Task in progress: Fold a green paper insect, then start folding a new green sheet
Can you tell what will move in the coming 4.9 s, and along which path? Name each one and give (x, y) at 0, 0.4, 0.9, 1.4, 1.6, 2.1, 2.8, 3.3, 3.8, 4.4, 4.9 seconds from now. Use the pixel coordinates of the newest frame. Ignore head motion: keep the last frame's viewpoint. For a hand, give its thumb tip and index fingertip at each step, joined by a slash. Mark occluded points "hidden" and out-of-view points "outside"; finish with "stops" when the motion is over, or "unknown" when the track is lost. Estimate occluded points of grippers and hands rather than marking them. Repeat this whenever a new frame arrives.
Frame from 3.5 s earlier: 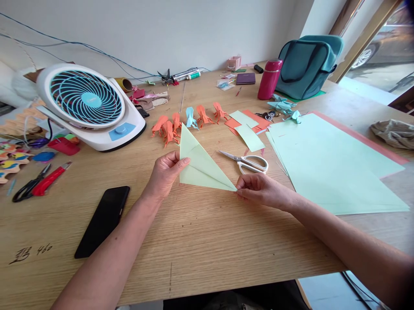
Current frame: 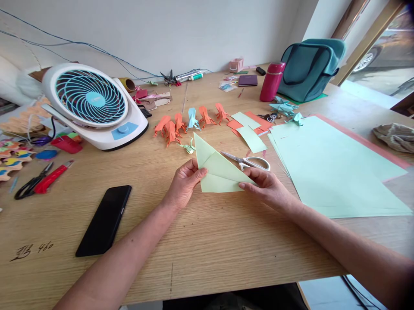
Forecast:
folded light green paper triangle: (218, 171) (220, 170) (235, 190) (239, 192) (244, 195) (241, 198) (233, 187) (230, 198) (227, 186) (231, 193) (230, 201)
left hand: (211, 170)/(201, 173) (215, 179)/(211, 181) (221, 193)/(223, 196) (227, 201)/(229, 202) (239, 212)/(237, 197) (230, 194)/(229, 177) (221, 184)/(220, 179) (226, 188)/(222, 190) (222, 181)/(215, 182) (224, 185)/(221, 182) (230, 188)/(226, 186)
right hand: (239, 184)/(240, 185) (241, 179)/(241, 174) (242, 180)/(238, 172) (242, 184)/(234, 172) (238, 201)/(229, 179) (239, 191)/(227, 183) (237, 191)/(233, 169) (236, 192)/(241, 195) (236, 186)/(231, 183) (239, 183)/(233, 181) (241, 186)/(227, 185)

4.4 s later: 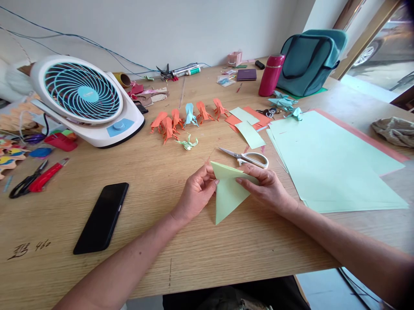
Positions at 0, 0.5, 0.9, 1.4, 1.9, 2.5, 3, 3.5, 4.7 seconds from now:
folded light green paper triangle: (228, 189) (227, 197) (222, 198) (226, 194) (232, 181) (237, 153) (238, 157) (241, 165) (245, 186)
left hand: (221, 181)/(219, 178) (228, 184)/(224, 182) (224, 178)/(225, 181) (225, 180)/(225, 180) (224, 171)/(222, 168) (228, 161)/(232, 164) (238, 175)/(236, 183) (235, 175)/(231, 185) (236, 173)/(234, 167)
right hand: (237, 179)/(231, 177) (239, 182)/(224, 181) (240, 186)/(222, 190) (243, 184)/(225, 176) (237, 174)/(241, 155) (234, 175)/(239, 172) (237, 175)/(239, 176) (240, 171)/(240, 166) (242, 171)/(240, 163)

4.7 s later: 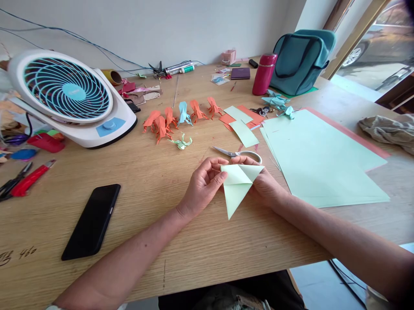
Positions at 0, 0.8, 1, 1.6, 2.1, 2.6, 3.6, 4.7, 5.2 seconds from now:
folded light green paper triangle: (238, 184) (244, 185) (242, 182) (243, 183) (244, 182) (233, 175) (231, 173) (229, 166) (226, 164)
left hand: (229, 172)/(227, 166) (232, 173)/(232, 171) (232, 172)/(234, 170) (233, 172)/(241, 173) (233, 174)/(234, 169) (224, 166)/(220, 161) (225, 167)/(222, 168) (228, 171)/(217, 180) (227, 167)/(215, 179)
right hand: (235, 170)/(234, 162) (236, 171)/(237, 170) (234, 174)/(238, 173) (240, 168)/(234, 168) (238, 168)/(232, 163) (224, 184)/(229, 181) (223, 188)/(229, 185) (224, 178)/(226, 185) (220, 184)/(228, 194)

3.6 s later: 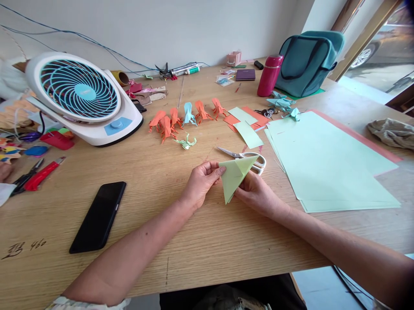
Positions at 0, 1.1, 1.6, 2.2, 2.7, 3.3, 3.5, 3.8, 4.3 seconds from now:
folded light green paper triangle: (235, 173) (234, 166) (230, 164) (228, 161) (226, 161) (227, 159) stops
left hand: (229, 167)/(226, 168) (232, 171)/(221, 180) (231, 167)/(218, 179) (231, 167)/(218, 178) (234, 170)/(220, 182) (232, 169)/(224, 183) (233, 170)/(225, 183) (236, 172)/(225, 182) (237, 173)/(225, 181)
right hand: (226, 189)/(232, 185) (229, 179)/(230, 185) (224, 184)/(231, 194) (224, 187)/(233, 197) (225, 182)/(227, 197) stops

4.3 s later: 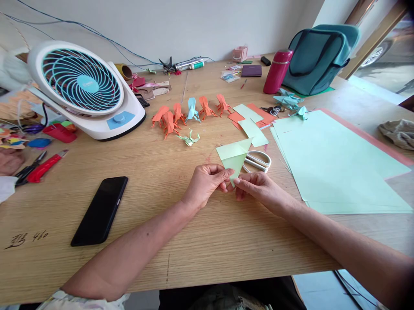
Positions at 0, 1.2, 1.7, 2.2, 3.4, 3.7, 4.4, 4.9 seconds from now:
folded light green paper triangle: (234, 157) (234, 159) (236, 157) (234, 158) (247, 169) stops
left hand: (242, 171)/(229, 179) (241, 173)/(227, 181) (241, 176)/(230, 185) (233, 164)/(222, 174) (231, 172)/(230, 182) (229, 172)/(228, 187) (225, 170)/(223, 187) (223, 168)/(228, 179)
right hand: (231, 181)/(230, 195) (227, 189)/(237, 199) (227, 185)/(237, 197) (226, 190)/(238, 199) (230, 190)/(231, 192) (231, 190)/(231, 193) (230, 195)/(236, 193) (231, 190)/(234, 192)

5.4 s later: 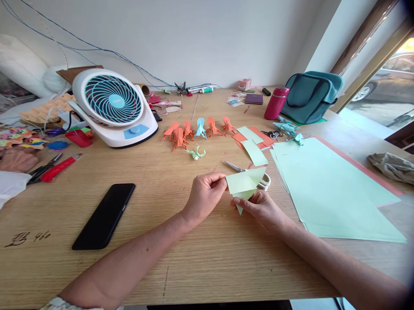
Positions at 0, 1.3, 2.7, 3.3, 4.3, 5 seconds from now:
folded light green paper triangle: (245, 183) (247, 184) (235, 178) (235, 176) (238, 177) (241, 176)
left hand: (227, 180)/(228, 192) (231, 179)/(231, 187) (229, 173)/(220, 183) (243, 190)/(232, 196) (227, 176)/(222, 182) (229, 181)/(226, 187)
right hand: (233, 199)/(234, 209) (237, 195)/(236, 205) (236, 200)/(244, 208) (235, 198)/(243, 208) (237, 192)/(235, 202) (246, 182)/(237, 188)

